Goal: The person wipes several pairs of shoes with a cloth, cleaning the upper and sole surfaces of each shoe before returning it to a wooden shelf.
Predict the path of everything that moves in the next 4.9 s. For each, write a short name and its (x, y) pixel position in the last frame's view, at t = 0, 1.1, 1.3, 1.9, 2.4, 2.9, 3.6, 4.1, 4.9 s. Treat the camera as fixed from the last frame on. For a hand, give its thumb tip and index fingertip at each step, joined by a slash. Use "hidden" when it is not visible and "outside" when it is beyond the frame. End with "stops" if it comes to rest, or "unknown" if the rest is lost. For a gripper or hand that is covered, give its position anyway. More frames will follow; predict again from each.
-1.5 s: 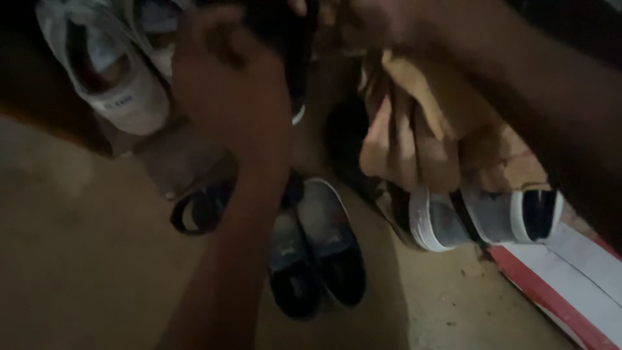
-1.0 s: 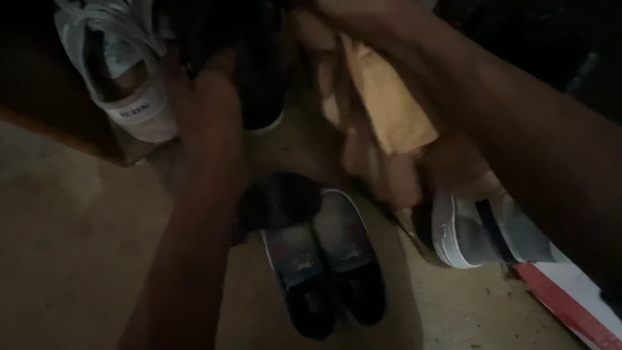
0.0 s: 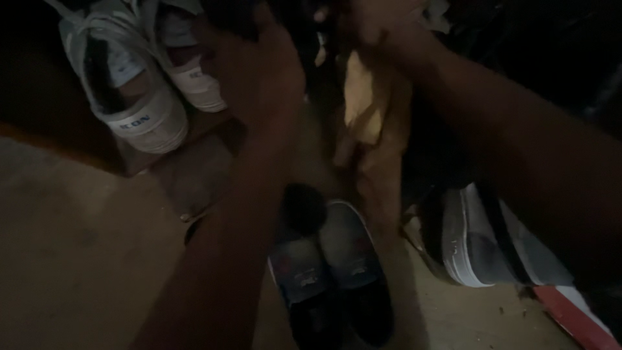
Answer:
yellow cloth: (374, 117) (363, 105) (361, 99) (357, 110) (356, 110) (362, 111) (383, 106) (470, 116) outside
black sneaker with white sole: (238, 15) outside outside outside outside outside (318, 37) stops
black sneaker with white sole: (306, 34) (317, 6) outside outside outside outside (334, 2) (352, 18) (352, 18)
left hand: (259, 7)/(189, 16) outside (308, 38)/outside (288, 41)/(256, 2) (296, 36)/outside (301, 42)/outside (377, 51)/outside (514, 38)/(523, 12) outside
right hand: (320, 39)/(321, 11) (323, 22)/outside (321, 22)/outside (310, 13)/outside outside (322, 3)/outside outside outside outside

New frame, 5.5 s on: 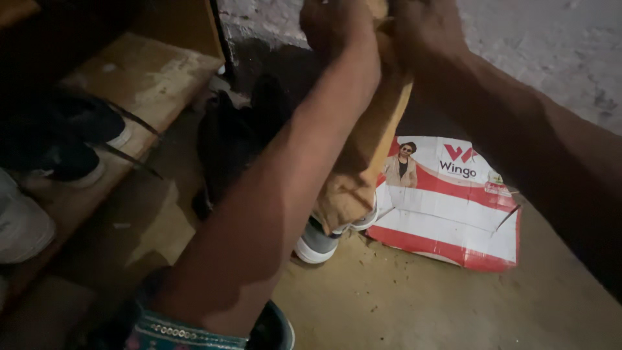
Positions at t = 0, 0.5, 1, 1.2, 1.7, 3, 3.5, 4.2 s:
yellow cloth: (369, 136) (425, 94) (393, 85) (420, 95) (422, 87) (355, 121) (397, 101) (443, 112)
black leather boot: (272, 107) (272, 107) (272, 107) (272, 107) (272, 107) (276, 138) (280, 131) (378, 159)
black leather boot: (225, 141) (225, 141) (225, 141) (225, 141) (225, 141) (209, 142) (240, 153) (296, 127)
left hand: (348, 6)/(352, 29) (368, 0)/(379, 19) (331, 23)/(343, 31) (343, 30)/(350, 32) (310, 54)/(309, 60) (275, 161)/(261, 108) (255, 113)/(264, 99) (362, 124)/(364, 115)
right hand: outside/(393, 1) outside (446, 10)/(432, 0) outside/(451, 1) outside/(463, 15) (367, 46)/(364, 49) (423, 17)/(425, 18) (473, 27)/(472, 22)

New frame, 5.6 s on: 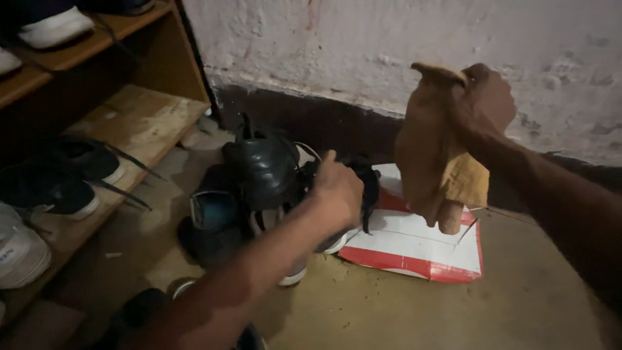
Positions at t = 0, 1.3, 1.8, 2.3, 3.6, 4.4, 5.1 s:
yellow cloth: (437, 151) (326, 209) (335, 192) (355, 195) (351, 212) (355, 182) outside
black leather boot: (355, 190) (267, 215) (263, 152) (308, 172) (318, 186) (289, 181) outside
left hand: (352, 217)/(343, 199) (286, 170)/(287, 180) (309, 214)/(298, 200) (297, 205)/(308, 198) (338, 130)/(341, 139) (241, 111)/(290, 121) outside
right hand: (454, 81)/(462, 77) (283, 150)/(275, 149) (304, 129)/(295, 128) (342, 127)/(333, 129) (336, 144)/(334, 139) (360, 118)/(349, 120) outside

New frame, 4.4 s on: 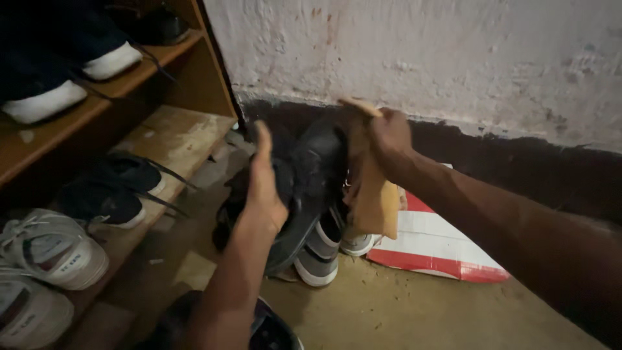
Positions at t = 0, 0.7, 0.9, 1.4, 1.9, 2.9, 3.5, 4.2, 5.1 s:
yellow cloth: (369, 185) outside outside outside outside outside outside outside outside
black leather boot: (306, 185) (329, 30) outside outside outside outside outside (311, 15) (311, 17)
left hand: (260, 122)/(305, 128) outside outside outside outside (418, 105)/(430, 44) (398, 104)/(437, 55) (396, 96)/(430, 87) (412, 86)/(436, 46)
right hand: (372, 123)/(361, 125) outside outside outside outside outside outside outside outside

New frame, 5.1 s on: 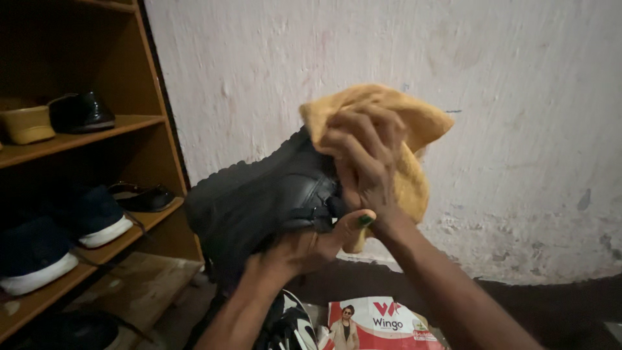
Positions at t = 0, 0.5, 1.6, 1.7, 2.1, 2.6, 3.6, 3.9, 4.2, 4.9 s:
yellow cloth: (394, 136) (390, 156) (405, 145) (411, 156) (359, 206) (337, 171) (394, 148) (354, 181) (285, 174) (264, 189)
black leather boot: (272, 199) (280, 200) (282, 201) (282, 196) (312, 176) (291, 166) (315, 176) (297, 177) (294, 132) (269, 131)
left hand: (350, 241)/(360, 214) (358, 240)/(379, 232) (353, 224)/(361, 200) (348, 215)/(353, 189) (257, 150)/(304, 135) (216, 133)/(286, 131) (270, 122)/(328, 122) (230, 128)/(297, 124) (183, 127)/(261, 134) (174, 118)/(265, 132)
right hand: (337, 152)/(332, 136) (375, 136)/(370, 122) (345, 145)/(341, 131) (359, 134)/(356, 118) (392, 107)/(387, 92) (317, 182)/(313, 155) (358, 104)/(349, 91) (313, 144)/(298, 133) (266, 188)/(251, 180) (285, 181)/(268, 172)

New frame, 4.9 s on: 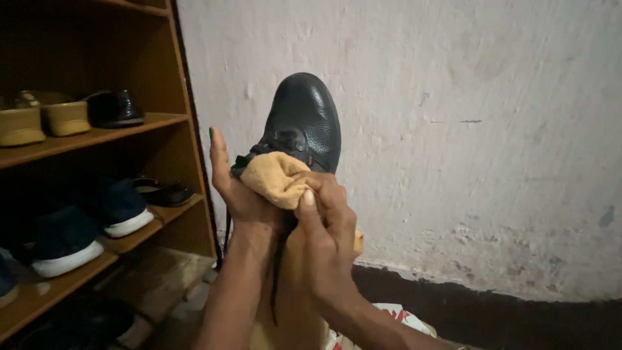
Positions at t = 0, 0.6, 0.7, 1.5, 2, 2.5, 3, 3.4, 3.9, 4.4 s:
yellow cloth: (287, 199) (373, 188) (385, 198) (395, 178) (347, 189) (378, 159) (316, 199) (347, 228) (323, 180) (321, 172)
black leather boot: (294, 146) (317, 159) (324, 163) (332, 162) (306, 139) (312, 139) (268, 131) (297, 114) (261, 106) (274, 103)
left hand: (210, 131)/(289, 147) (233, 116)/(293, 114) (254, 118)/(298, 110) (271, 114)/(323, 111) (218, 122)/(297, 117) (236, 111)/(300, 98) (190, 130)/(238, 104) (198, 113)/(272, 89) (163, 120)/(242, 94) (175, 124)/(248, 100)
right hand: (306, 193)/(291, 184) (424, 100)/(414, 86) (407, 106)/(402, 88) (414, 96)/(403, 69) (332, 194)/(337, 156) (362, 110)/(360, 79) (303, 218)/(317, 178) (354, 122)/(354, 101) (302, 201)/(308, 153) (308, 201)/(308, 162)

